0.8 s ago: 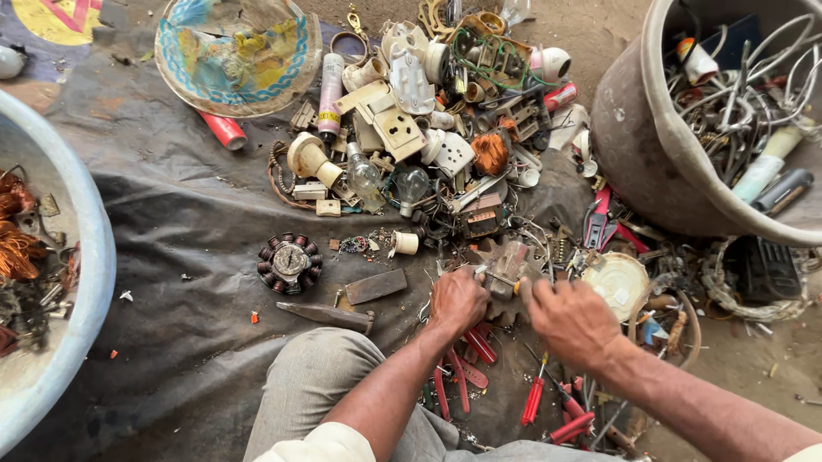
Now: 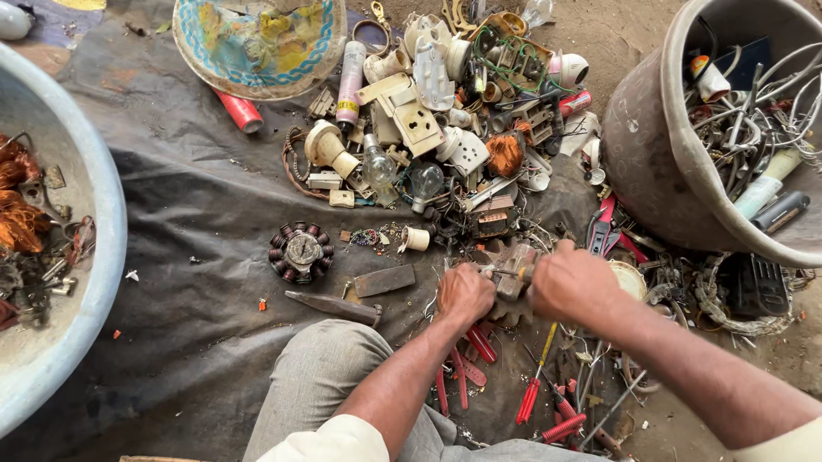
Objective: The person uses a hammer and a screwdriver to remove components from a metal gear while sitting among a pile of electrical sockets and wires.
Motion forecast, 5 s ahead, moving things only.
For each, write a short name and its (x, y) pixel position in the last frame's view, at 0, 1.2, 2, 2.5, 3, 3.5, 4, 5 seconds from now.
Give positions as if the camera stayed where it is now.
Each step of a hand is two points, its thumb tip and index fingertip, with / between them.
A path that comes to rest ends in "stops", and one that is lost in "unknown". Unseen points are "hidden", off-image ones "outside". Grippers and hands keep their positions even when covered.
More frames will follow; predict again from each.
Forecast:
screwdriver with black and orange handle: (525, 273) (528, 276) (540, 291) (517, 356) (516, 345) (512, 338) (522, 348) (515, 340)
small silver metal component: (485, 271) (483, 270) (490, 271) (510, 297) (515, 284) stops
left hand: (478, 285)/(479, 285) (477, 282)/(476, 289) (476, 282)/(483, 279) (502, 310)/(514, 291) (505, 293)/(513, 274) stops
right hand: (544, 280)/(557, 281) (542, 289)/(556, 274) (571, 309)/(575, 300) (524, 367)/(512, 358) (527, 359)/(503, 358) (518, 353)/(508, 337) (541, 355)/(511, 351) (526, 359)/(514, 360)

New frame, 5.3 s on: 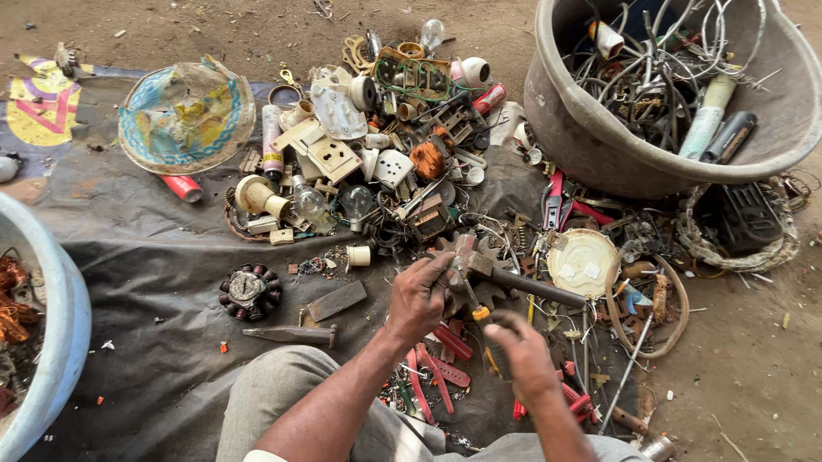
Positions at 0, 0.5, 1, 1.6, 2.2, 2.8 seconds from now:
screwdriver with black and orange handle: (484, 321) (489, 320) (494, 319) (510, 329) (507, 311) (516, 315)
left hand: (450, 270)/(454, 255) (452, 272)/(456, 255) (455, 276)/(459, 257) (454, 273)/(452, 258) (473, 299)/(470, 318) (468, 288)/(476, 296)
right hand: (485, 331)/(495, 320) (485, 331)/(508, 315) (485, 334)/(506, 314) (489, 332)/(510, 329) (487, 316)/(491, 301) (502, 307)/(503, 303)

